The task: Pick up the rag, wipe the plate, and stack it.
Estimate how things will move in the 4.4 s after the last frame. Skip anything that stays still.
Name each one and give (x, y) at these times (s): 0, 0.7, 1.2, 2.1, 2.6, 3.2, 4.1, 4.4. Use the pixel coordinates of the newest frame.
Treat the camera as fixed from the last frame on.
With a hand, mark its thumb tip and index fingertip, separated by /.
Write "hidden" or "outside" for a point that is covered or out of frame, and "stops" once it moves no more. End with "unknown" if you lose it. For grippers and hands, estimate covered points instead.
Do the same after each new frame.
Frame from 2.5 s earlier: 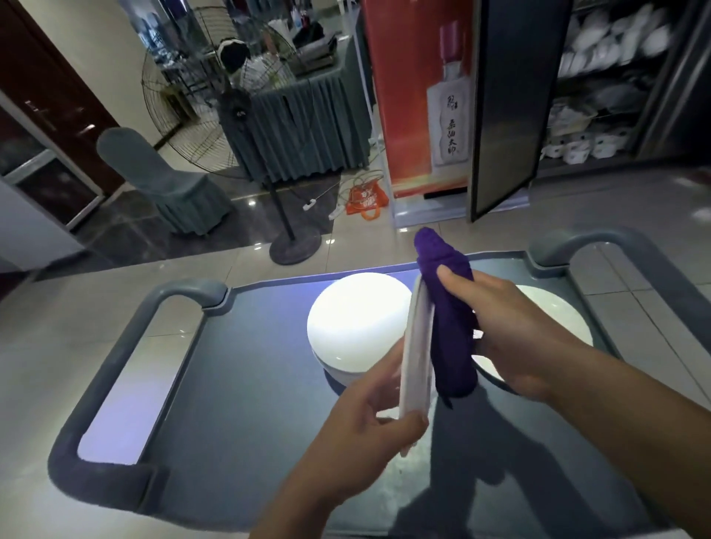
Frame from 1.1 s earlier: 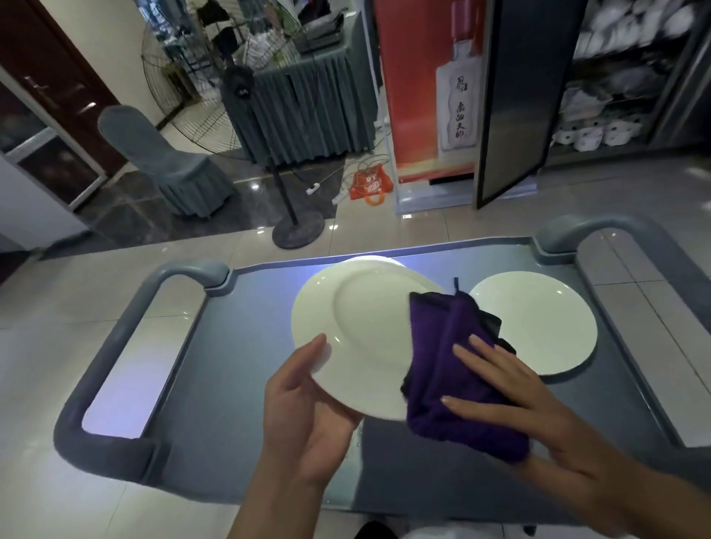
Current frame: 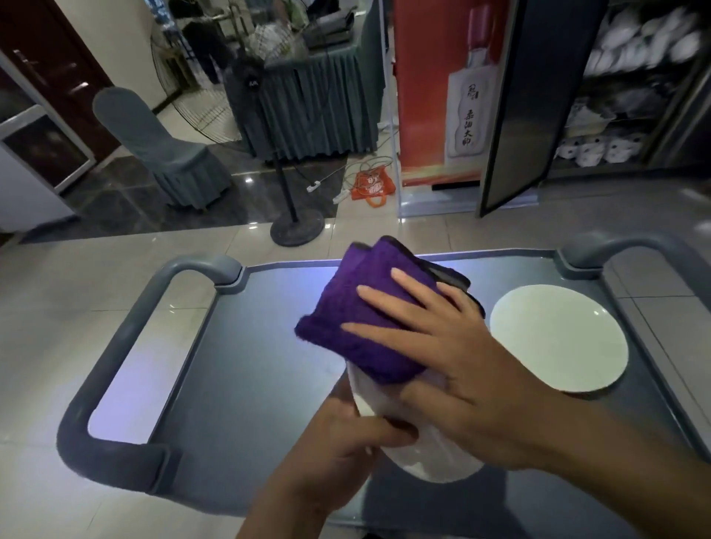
purple rag: (375, 306) (382, 259) (320, 358) (269, 312) (338, 358) (366, 302) (475, 337) (600, 406)
white plate: (417, 395) (335, 352) (308, 290) (274, 334) (332, 360) (350, 342) (394, 369) (455, 386)
left hand: (414, 448)/(415, 361) (283, 364)/(336, 373) (302, 336)/(314, 285) (272, 371)/(293, 317) (311, 366)/(335, 323) (314, 346)/(334, 305) (361, 310)/(383, 284) (381, 370)/(381, 315)
right hand: (399, 371)/(348, 311) (388, 284)/(375, 287) (305, 423)/(316, 353) (271, 349)/(241, 306) (324, 412)/(342, 342) (355, 336)/(351, 308) (463, 381)/(441, 336) (542, 415)/(559, 380)

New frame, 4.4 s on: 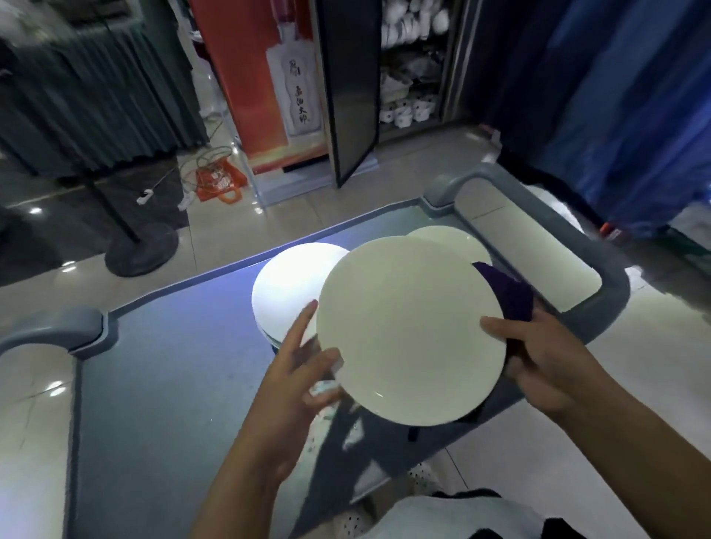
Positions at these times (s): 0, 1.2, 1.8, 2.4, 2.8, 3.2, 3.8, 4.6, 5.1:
purple rag: (508, 298) (363, 302) (433, 389) (383, 281) (382, 341) (489, 363) (419, 401) (424, 410) (424, 410)
white plate: (411, 330) (389, 342) (325, 303) (408, 317) (364, 312) (279, 315) (275, 384) (454, 328) (448, 261)
left hand: (351, 345)/(324, 296) (342, 401)/(329, 306) (320, 359)/(265, 284) (414, 365)/(358, 276) (347, 345)/(311, 294) (254, 360)/(216, 305) (239, 437)/(236, 399) (413, 346)/(411, 324) (416, 271)/(422, 266)
right hand: (475, 323)/(475, 292) (363, 359)/(314, 309) (426, 322)/(395, 341) (369, 276)/(372, 227) (380, 379)/(356, 327) (481, 322)/(466, 339) (400, 441)/(395, 400) (511, 270)/(502, 293) (481, 225)/(476, 236)

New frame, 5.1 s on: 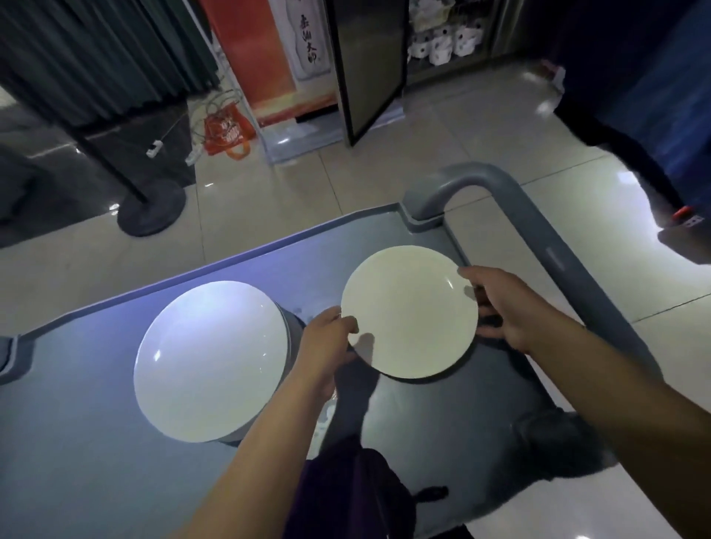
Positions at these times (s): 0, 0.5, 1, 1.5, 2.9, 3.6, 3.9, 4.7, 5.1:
purple rag: (351, 495) (351, 495) (351, 495) (351, 495) (351, 495) (351, 495) (351, 495) (337, 508) (328, 511)
white plate: (211, 360) (211, 360) (211, 360) (211, 360) (116, 319) (92, 344) (69, 393) outside outside
left hand: (352, 335)/(362, 328) (351, 331)/(352, 334) (341, 334)/(327, 298) (136, 413)/(117, 378) (58, 394)/outside (71, 468)/(7, 411) (94, 494)/(65, 448) outside outside
right hand: (457, 273)/(454, 279) (459, 280)/(457, 283) (445, 302)/(454, 272) (290, 356)/(298, 328) (213, 294)/(212, 292) (160, 293)/(152, 287) (176, 355)/(185, 328) (322, 474)/(314, 466) (329, 495)/(318, 488)

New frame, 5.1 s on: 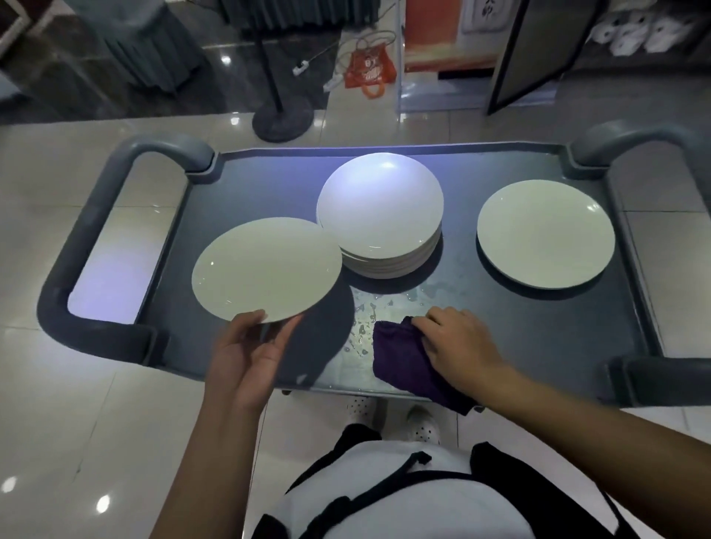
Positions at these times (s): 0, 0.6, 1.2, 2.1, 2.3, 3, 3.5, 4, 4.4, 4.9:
purple rag: (413, 361) (449, 324) (471, 310) (514, 356) (486, 350) (479, 347) (497, 357) (475, 332) (471, 242) (569, 189)
white plate: (267, 269) (259, 230) (263, 220) (281, 230) (279, 224) (295, 200) (325, 200) (340, 177) (385, 142) (438, 153)
left hand: (270, 320)/(266, 283) (262, 280)/(256, 252) (268, 270)/(265, 243) (280, 277)/(274, 252) (280, 270)/(272, 247) (291, 248)/(284, 226) (303, 253)/(302, 214) (316, 243)/(312, 193) (343, 218)/(347, 156) (391, 219)/(365, 115)
right hand: (427, 343)/(420, 334) (476, 298)/(458, 296) (512, 304)/(504, 284) (580, 384)/(548, 334) (495, 379)/(485, 330) (455, 338)/(486, 303) (505, 352)/(519, 348) (482, 314)/(488, 301) (470, 228)/(471, 216) (577, 177)/(577, 161)

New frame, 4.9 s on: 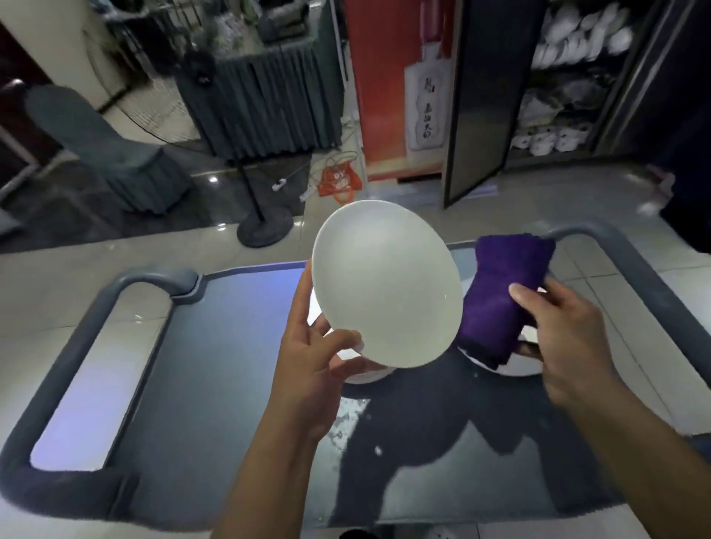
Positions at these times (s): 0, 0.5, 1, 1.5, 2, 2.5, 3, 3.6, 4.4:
purple rag: (502, 297) (402, 278) (402, 372) (513, 318) (536, 264) (503, 196) (408, 334) (526, 340) (365, 333)
white plate: (387, 283) (413, 323) (412, 325) (350, 296) (420, 333) (446, 329) (401, 336) (401, 354) (410, 380)
left hand: (355, 340)/(323, 258) (401, 384)/(370, 284) (331, 358)/(372, 313) (310, 361)/(268, 293) (354, 384)/(343, 318) (398, 412)/(373, 314) (375, 405)/(344, 315) (376, 419)/(345, 344) (371, 452)/(357, 359)
right hand: (506, 287)/(502, 275) (396, 265)/(377, 245) (419, 377)/(365, 382) (524, 324)/(503, 301) (518, 301)/(513, 272) (512, 247)/(505, 189) (420, 391)/(376, 335) (547, 324)/(519, 312) (379, 384)/(329, 323)

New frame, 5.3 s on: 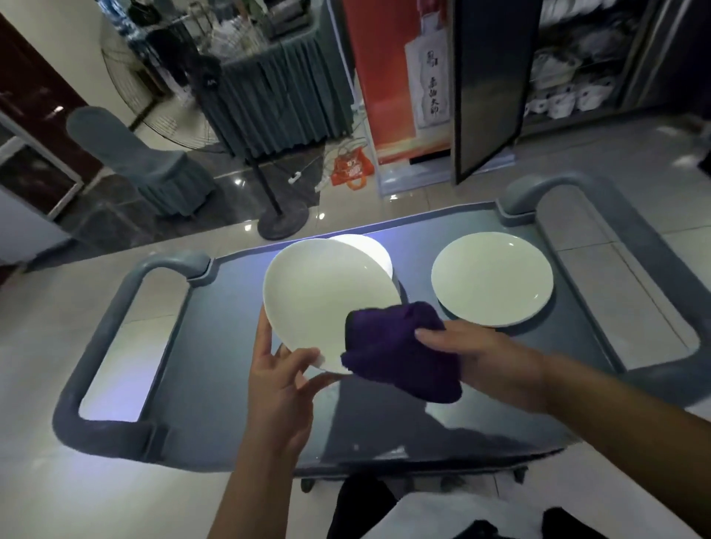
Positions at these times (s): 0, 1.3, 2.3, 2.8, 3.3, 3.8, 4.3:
purple rag: (400, 349) (308, 335) (272, 328) (314, 319) (346, 340) (309, 299) (240, 277)
white plate: (332, 306) (281, 287) (259, 314) (247, 312) (240, 328) (236, 312) (233, 303)
left hand: (321, 352)/(282, 294) (269, 315)/(239, 268) (254, 299)/(270, 293) (186, 332)/(231, 293) (239, 374)/(235, 313) (231, 373)/(231, 308) (258, 364)/(216, 296)
right hand: (404, 341)/(379, 349) (312, 365)/(298, 339) (287, 360)/(258, 310) (300, 310)/(309, 294) (350, 291)/(349, 306) (308, 248)/(304, 254) (227, 261)/(239, 251)

